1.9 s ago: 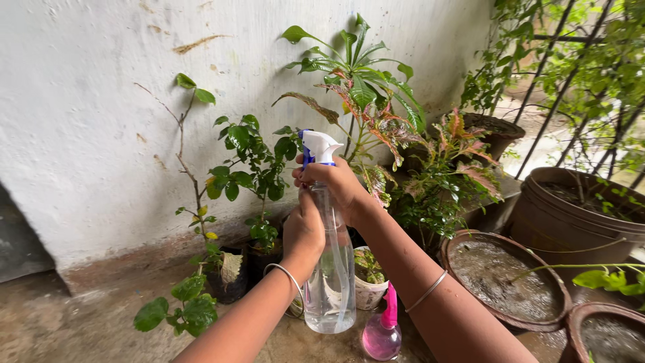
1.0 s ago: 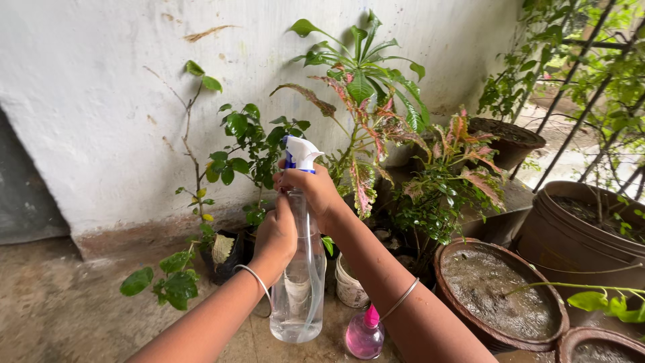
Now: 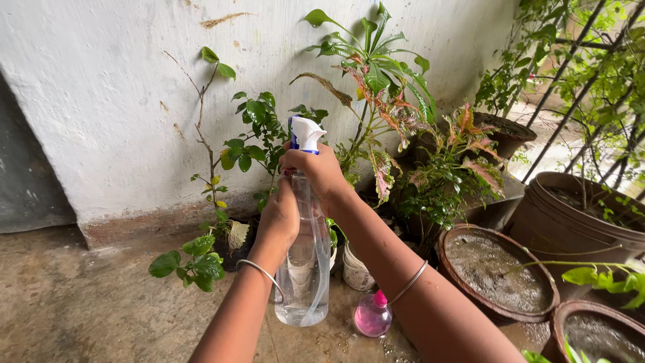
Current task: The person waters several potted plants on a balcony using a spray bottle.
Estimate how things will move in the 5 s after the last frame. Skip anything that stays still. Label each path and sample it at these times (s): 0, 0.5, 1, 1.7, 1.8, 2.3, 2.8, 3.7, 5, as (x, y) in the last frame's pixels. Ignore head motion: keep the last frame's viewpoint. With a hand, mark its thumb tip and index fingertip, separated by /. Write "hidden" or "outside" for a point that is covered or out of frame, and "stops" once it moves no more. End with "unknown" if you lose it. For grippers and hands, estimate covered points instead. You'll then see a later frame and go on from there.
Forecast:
clear spray bottle with white and blue nozzle: (303, 226) (301, 235) (291, 243) (288, 258) (287, 259) (275, 256) (269, 259) (291, 262) (322, 254)
left hand: (282, 175)/(294, 193) (285, 186)/(297, 209) (275, 200)/(286, 224) (269, 215)/(281, 241) (265, 216)/(279, 238) (250, 211)/(272, 233) (243, 213)/(270, 237) (267, 219)/(292, 244) (303, 216)/(317, 239)
right hand: (288, 158)/(285, 150) (292, 170)/(290, 155) (282, 183)/(279, 168) (273, 200)/(270, 187) (268, 200)/(265, 190) (252, 193)/(250, 183) (246, 201)/(244, 190) (269, 209)/(267, 194) (306, 202)/(306, 192)

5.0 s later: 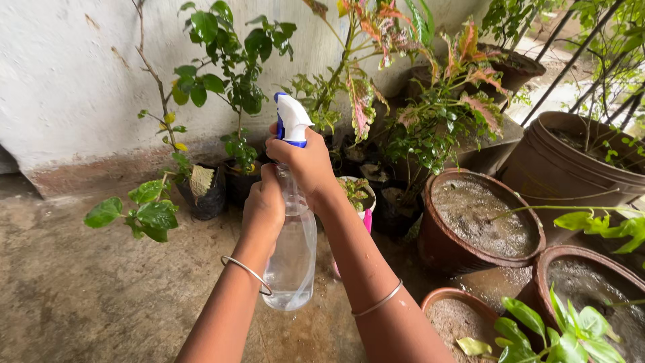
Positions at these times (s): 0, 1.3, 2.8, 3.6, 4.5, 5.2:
clear spray bottle with white and blue nozzle: (291, 206) (266, 237) (241, 253) (226, 248) (213, 209) (203, 197)
left hand: (266, 161)/(288, 189) (243, 192)/(271, 219) (207, 205)/(242, 220) (193, 200)/(230, 219) (182, 157)/(223, 175) (159, 139)/(212, 168)
right hand: (269, 144)/(271, 133) (243, 180)/(241, 162) (202, 198)/(203, 187) (194, 193)/(195, 187) (182, 149)/(182, 130) (167, 129)/(175, 119)

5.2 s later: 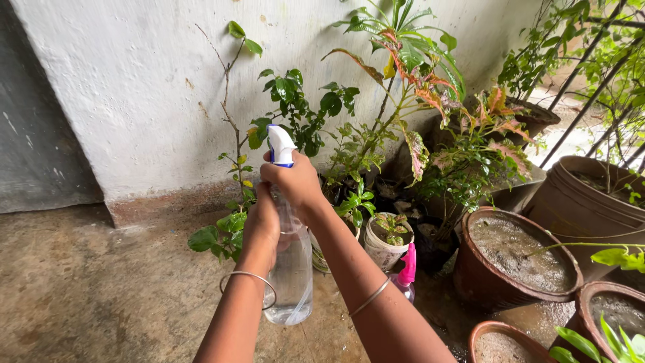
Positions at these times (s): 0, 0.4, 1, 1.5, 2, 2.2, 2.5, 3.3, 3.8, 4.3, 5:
clear spray bottle with white and blue nozzle: (286, 228) (311, 231) (312, 207) (316, 198) (335, 207) (333, 219) (337, 227) (311, 233) (297, 234) (314, 231) (358, 183)
left hand: (258, 180)/(289, 203) (284, 184)/(312, 206) (288, 158)/(319, 188) (297, 151)/(324, 177) (313, 160)/(333, 186) (314, 169)/(328, 199) (318, 181)/(336, 211) (289, 191)/(307, 218) (274, 193)/(294, 219) (289, 184)/(310, 206) (339, 122)/(366, 158)
right hand: (265, 172)/(267, 163) (290, 173)/(291, 165) (294, 148)/(296, 138) (303, 138)/(303, 124) (317, 146)/(319, 138) (318, 160)/(318, 151) (324, 172)/(323, 159) (295, 184)/(291, 167) (278, 185)/(273, 169) (294, 176)/(291, 159) (346, 112)/(345, 100)

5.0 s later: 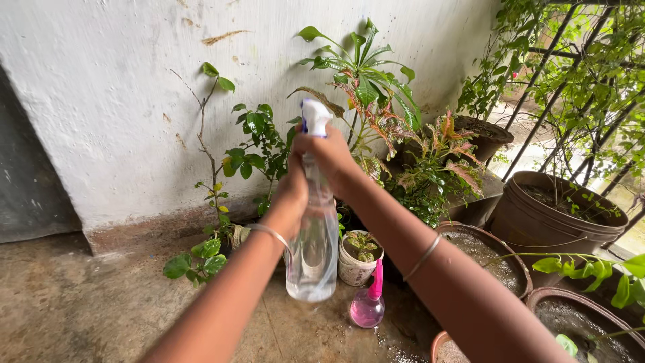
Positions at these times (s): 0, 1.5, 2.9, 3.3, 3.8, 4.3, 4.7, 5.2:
clear spray bottle with white and blue nozzle: (313, 205) (299, 225) (300, 225) (299, 229) (319, 237) (315, 242) (306, 259) (297, 266)
left hand: (293, 152)/(323, 181) (278, 182)/(303, 211) (284, 180)/(298, 210) (286, 187)/(305, 222) (305, 201)/(318, 229) (308, 207)/(308, 228) (300, 224)/(299, 237) (292, 239)/(283, 231)
right hand: (298, 144)/(298, 133) (284, 177)/(286, 171) (287, 174)/(289, 164) (290, 184)/(286, 176) (310, 193)/(306, 186) (307, 200)/(302, 192) (297, 215)/(293, 207) (286, 222)/(285, 217)

